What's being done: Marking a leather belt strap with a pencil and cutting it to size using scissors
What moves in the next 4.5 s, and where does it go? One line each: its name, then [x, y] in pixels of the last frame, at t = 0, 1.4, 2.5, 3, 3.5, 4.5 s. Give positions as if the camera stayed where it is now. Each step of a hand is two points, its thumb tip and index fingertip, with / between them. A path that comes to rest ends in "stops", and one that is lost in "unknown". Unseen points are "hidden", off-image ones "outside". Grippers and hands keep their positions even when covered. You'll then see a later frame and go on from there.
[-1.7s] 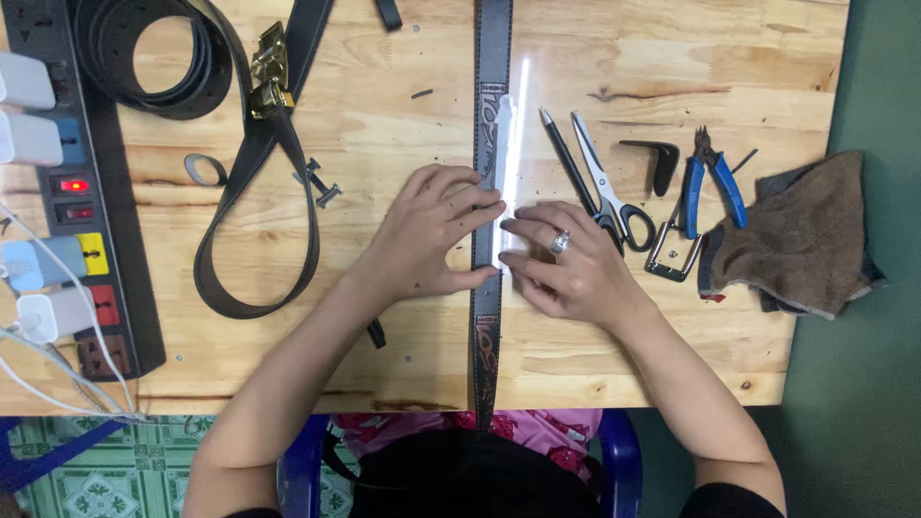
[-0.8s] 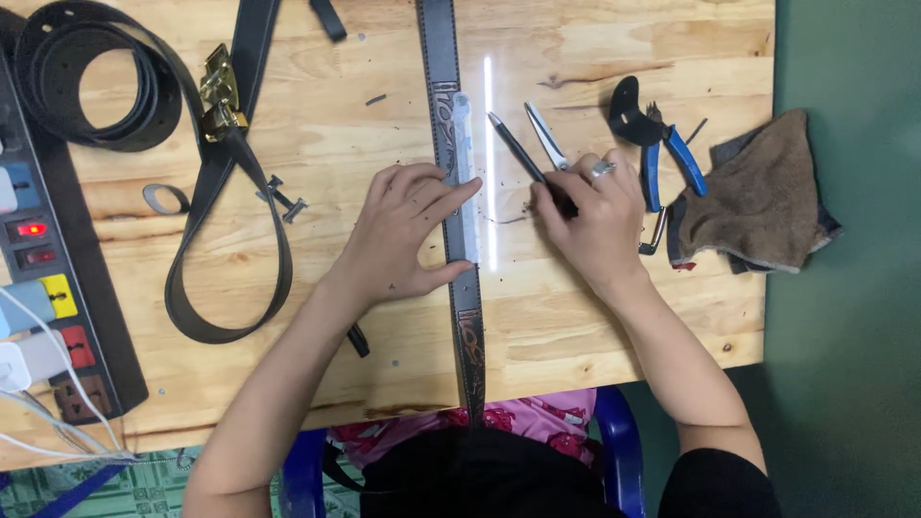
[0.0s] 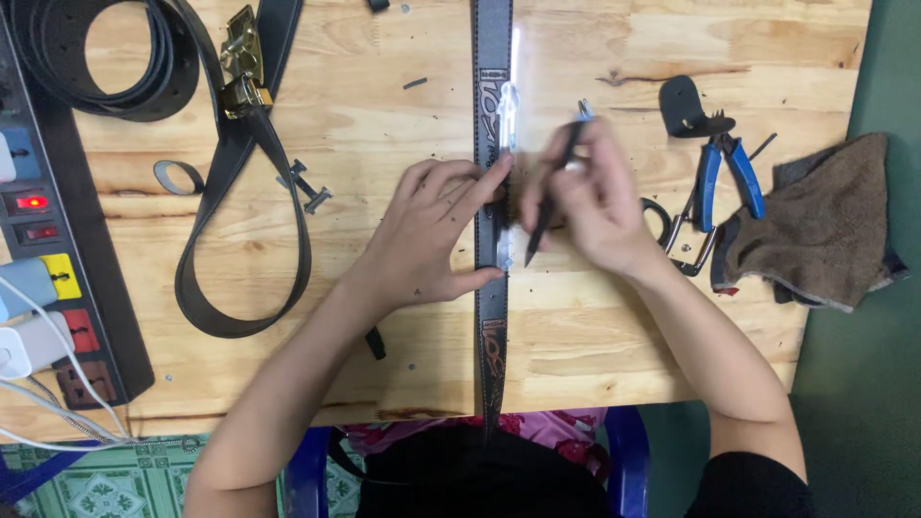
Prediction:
black pen with blue end: [554, 191] [548, 153] [512, 195] [506, 200] [505, 205] [499, 257]
left hand: [503, 279]/[507, 162] [492, 278]/[506, 164] [486, 272]/[501, 162] [484, 268]/[474, 138] [487, 271]/[471, 134] [488, 277]/[477, 144]
right hand: [558, 170]/[559, 169] [523, 188]/[520, 202] [476, 228]/[488, 231] [478, 231]/[486, 232] [477, 236]/[488, 238] [474, 267]/[489, 268]

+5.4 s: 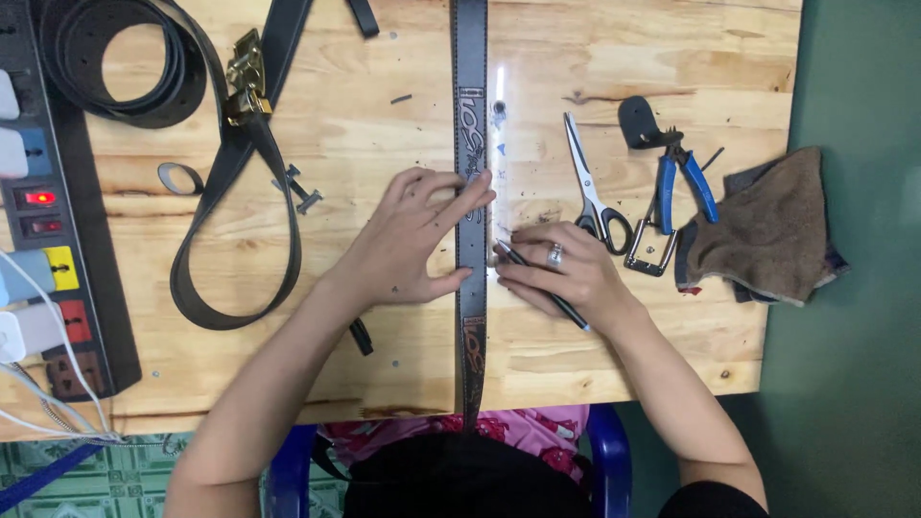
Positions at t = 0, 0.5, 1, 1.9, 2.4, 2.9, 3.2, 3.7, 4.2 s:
black pen with blue end: [543, 286] [578, 278] [588, 273] [516, 230] [508, 241] [483, 257] stops
left hand: [470, 272]/[493, 175] [466, 278]/[490, 180] [406, 203]/[436, 194] [456, 290]/[456, 221] stops
right hand: [504, 273]/[504, 274] [556, 276]/[541, 263] [544, 252]/[556, 252] [476, 243]/[482, 238] [467, 248]/[474, 243] [459, 258]/[456, 259] stops

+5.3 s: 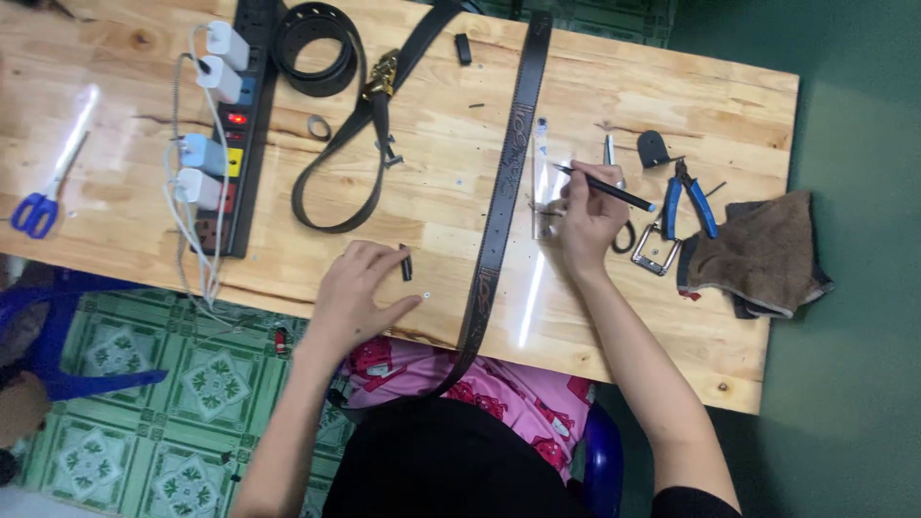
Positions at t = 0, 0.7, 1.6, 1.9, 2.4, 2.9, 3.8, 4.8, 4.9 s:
black pen with blue end: [604, 187] [565, 197] [568, 191] [554, 197] [599, 194] [564, 242] [552, 249] stops
black pen cap: [406, 263] [468, 187] [498, 172] [501, 190] [495, 170] [527, 205] [529, 213] stops
left hand: [417, 300]/[410, 252] [467, 202]/[455, 175] [504, 175]/[504, 160] [522, 201]/[518, 180] [504, 169]/[514, 162] [537, 211]/[525, 220] [536, 221]/[519, 220] stops
right hand: [578, 170]/[573, 167] [538, 195]/[530, 181] [553, 187]/[538, 173] [536, 194]/[526, 185] [602, 175]/[590, 175] [517, 228]/[524, 222] [509, 221]/[522, 227] stops

